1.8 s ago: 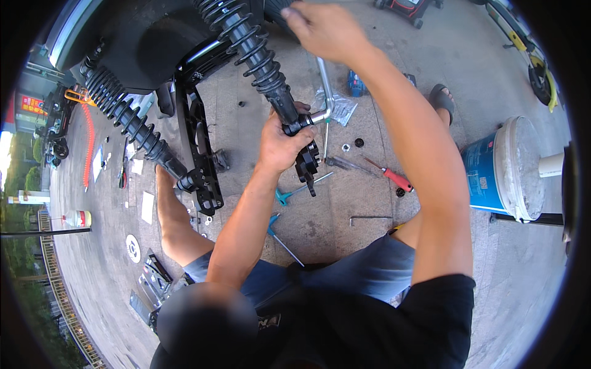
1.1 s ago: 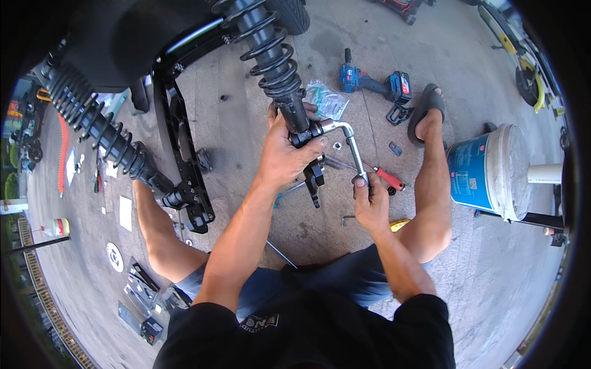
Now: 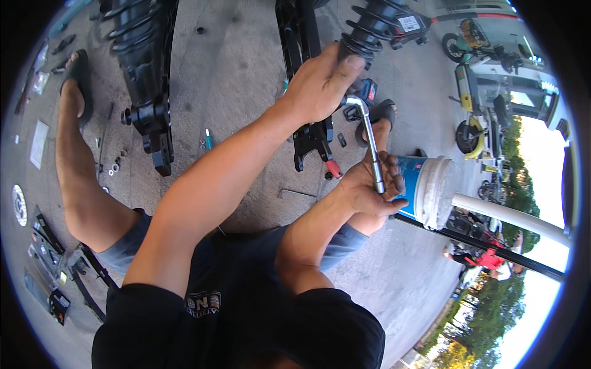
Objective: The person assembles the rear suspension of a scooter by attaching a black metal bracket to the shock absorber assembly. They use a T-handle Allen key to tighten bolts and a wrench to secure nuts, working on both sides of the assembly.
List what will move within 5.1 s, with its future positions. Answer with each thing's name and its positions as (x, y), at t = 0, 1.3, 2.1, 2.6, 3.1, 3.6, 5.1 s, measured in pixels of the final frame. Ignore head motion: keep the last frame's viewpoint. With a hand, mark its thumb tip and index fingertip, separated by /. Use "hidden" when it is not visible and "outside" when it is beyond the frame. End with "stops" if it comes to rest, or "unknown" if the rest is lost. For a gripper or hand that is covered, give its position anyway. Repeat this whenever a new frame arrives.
L-shaped chrome socket wrench: (371, 143) (366, 83) (366, 85) (333, 57) (329, 61) (297, 64) (337, 79)
left hand: (359, 60)/(352, 59) (319, 107)/(312, 53) (319, 101)/(316, 59) (315, 99)/(311, 59) (339, 43)/(328, 55) (336, 48)/(329, 63) (344, 57)/(324, 64)
right hand: (408, 203)/(388, 183) (432, 12)/(399, 6) (427, 10)/(396, 8) outside outside (297, 8)/(292, 14) (346, 39)/(340, 45)

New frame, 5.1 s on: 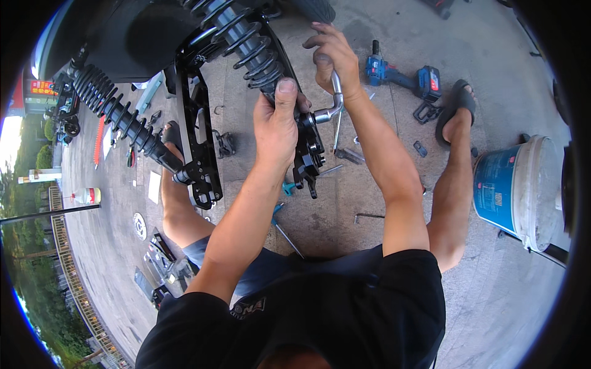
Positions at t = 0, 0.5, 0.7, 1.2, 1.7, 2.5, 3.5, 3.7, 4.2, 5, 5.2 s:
L-shaped chrome socket wrench: (337, 92) (353, 88) (359, 116) (351, 107) (347, 103) (370, 118) (415, 191) (262, 217) (197, 184) (148, 169) (148, 165)
left hand: (287, 81)/(295, 90) (300, 78)/(304, 86) (302, 80)/(306, 84) (311, 86)/(313, 86) (318, 90)/(313, 87) (332, 92)/(317, 84) (228, 211)/(236, 207) (182, 184)/(194, 175) (186, 166)/(189, 156) (167, 170)/(176, 154) (177, 157)/(184, 145)
right hand: (315, 50)/(321, 57) (350, 98)/(353, 99) (358, 128)/(357, 127) (346, 114)/(352, 102) (344, 110)/(348, 97) (360, 141)/(370, 120) (396, 199)/(396, 167) (271, 243)/(269, 229) (209, 194)/(208, 174) (119, 158)/(116, 145) (114, 161)/(107, 147)

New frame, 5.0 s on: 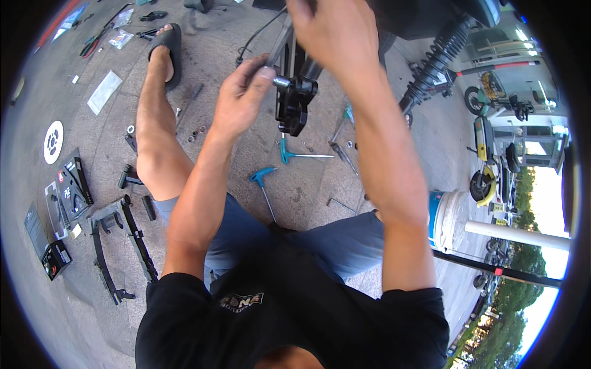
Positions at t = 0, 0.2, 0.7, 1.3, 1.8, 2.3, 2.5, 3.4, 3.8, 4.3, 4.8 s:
L-shaped chrome socket wrench: (277, 48) (268, 42) (257, 128) (283, 116) (263, 46) (262, 57) (243, 56) (302, 167) (314, 192) stops
black bolt: hidden hidden hidden hidden hidden hidden hidden (280, 84) (219, 71) (195, 111) (156, 95)
silver spacer ring: hidden hidden hidden hidden hidden hidden hidden hidden (190, 139) (216, 113) (192, 140)
left hand: (265, 66)/(269, 60) (267, 62)/(269, 57) (269, 91)/(261, 90) (259, 70)/(274, 73) (274, 75)/(278, 80) (282, 98)/(282, 81) (277, 97)/(277, 82) (270, 72)/(265, 88) (205, 68)/(204, 78) (186, 111)/(185, 111) (147, 101)/(146, 99)
right hand: (288, 6)/outside outside (319, 130)/(316, 122) (270, 116)/(261, 86) (258, 18)/outside (261, 6)/outside (237, 8)/outside (300, 185)/(303, 171) (225, 148)/(226, 141) (214, 122)/(213, 114) (197, 146)/(192, 135)

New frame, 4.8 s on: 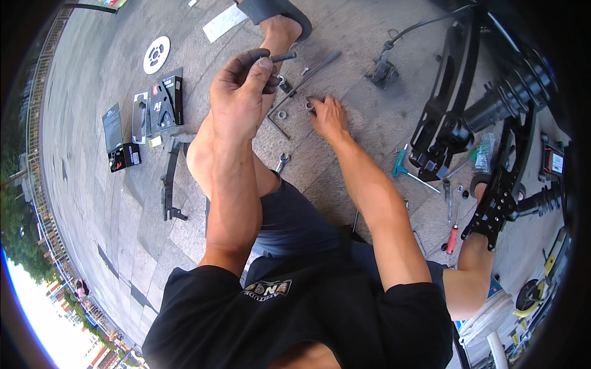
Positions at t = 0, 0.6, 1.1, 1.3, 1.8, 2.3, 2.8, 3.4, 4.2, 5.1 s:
black bolt: (281, 57) (251, 51) (321, 89) (329, 94) (337, 100) (321, 124) (333, 121) (266, 124) (310, 156) (322, 112)
silver spacer ring: (310, 106) (309, 112) (309, 112) (309, 112) (309, 112) (309, 112) (309, 112) (309, 112) (340, 126) (500, 205)
thick silver bushing: (283, 114) (308, 106) (347, 96) (346, 99) (351, 113) (346, 142) (360, 160) (343, 145) hidden (453, 236)
left hand: (267, 59)/(268, 54) (236, 60)/(240, 50) (311, 92)/(310, 77) (314, 98)/(313, 82) (330, 101)/(337, 92) (311, 128)/(322, 122) (324, 123)/(322, 116) (262, 130)/(275, 119) (299, 153)/(309, 143) (311, 112)/(319, 110)
right hand: (314, 113)/(313, 99) (283, 121)/(285, 107) (350, 105)/(347, 84) (337, 110)/(338, 88) (336, 111)/(347, 94) (329, 144)/(340, 122) (353, 159)/(361, 152) (341, 145)/(344, 134) (333, 133)/(341, 122) (494, 210)/(498, 207)

